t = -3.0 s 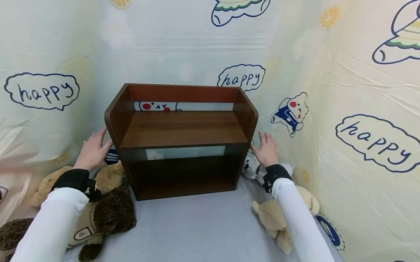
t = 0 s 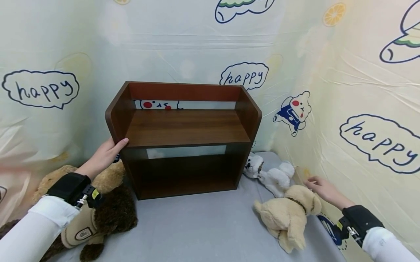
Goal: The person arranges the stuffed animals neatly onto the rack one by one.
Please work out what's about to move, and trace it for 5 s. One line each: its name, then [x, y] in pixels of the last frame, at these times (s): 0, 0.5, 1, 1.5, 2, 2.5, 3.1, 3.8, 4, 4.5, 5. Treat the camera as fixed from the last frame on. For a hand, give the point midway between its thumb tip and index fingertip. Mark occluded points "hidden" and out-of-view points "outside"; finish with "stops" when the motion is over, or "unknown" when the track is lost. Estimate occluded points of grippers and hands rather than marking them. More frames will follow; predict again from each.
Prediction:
right hand: [301, 183] [309, 191] [313, 201] [309, 207] [306, 210] [300, 209] [294, 211] [290, 203] stops

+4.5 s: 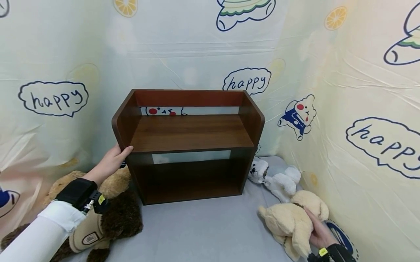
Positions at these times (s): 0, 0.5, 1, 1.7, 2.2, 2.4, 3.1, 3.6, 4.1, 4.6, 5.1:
cream plush puppy: [294, 218] [295, 217] [297, 215] [300, 209] [297, 204] [294, 204] [287, 200] [285, 191] [283, 182] [276, 172] [269, 157]
right hand: [296, 210] [297, 209] [298, 205] [303, 198] [299, 194] [295, 193] [288, 190] [286, 183] [283, 176] [277, 167] [270, 155]

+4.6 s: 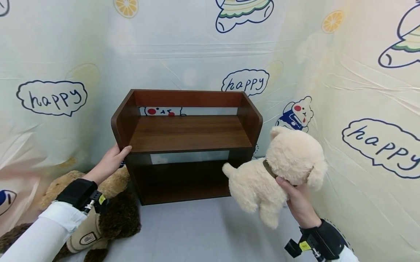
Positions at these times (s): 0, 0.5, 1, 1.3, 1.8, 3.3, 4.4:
cream plush puppy: [274, 172] [267, 157] [262, 146] [260, 140] [254, 131] [237, 100] [206, 83]
right hand: [275, 167] [268, 155] [264, 144] [262, 137] [256, 128] [238, 94] [200, 77]

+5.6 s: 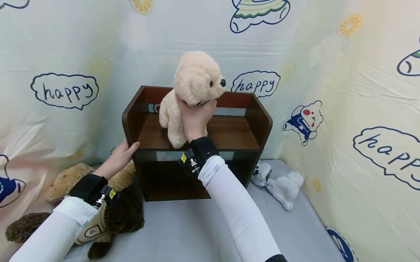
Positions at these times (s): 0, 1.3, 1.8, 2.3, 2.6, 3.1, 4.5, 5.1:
cream plush puppy: [189, 98] [179, 103] [171, 101] stops
right hand: [183, 87] [176, 104] [173, 108] [174, 112] [176, 117] [169, 139] [191, 187] [208, 192]

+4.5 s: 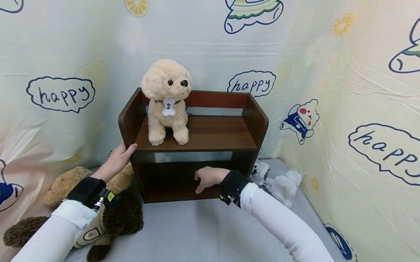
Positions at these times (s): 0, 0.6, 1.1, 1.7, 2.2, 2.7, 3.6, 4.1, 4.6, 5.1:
right hand: [189, 187] [206, 192] [218, 194] [232, 194] [241, 191] [249, 183] [259, 176] [261, 173] stops

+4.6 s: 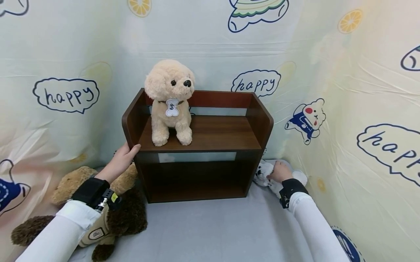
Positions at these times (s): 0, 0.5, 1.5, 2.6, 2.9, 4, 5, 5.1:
grey and white plush husky: [278, 182] [278, 182] [278, 181] [279, 184] [279, 186] [281, 195] [279, 202] [279, 201]
right hand: [267, 172] [268, 173] [268, 177] [267, 184] [269, 187] [273, 195] [271, 201] [270, 202]

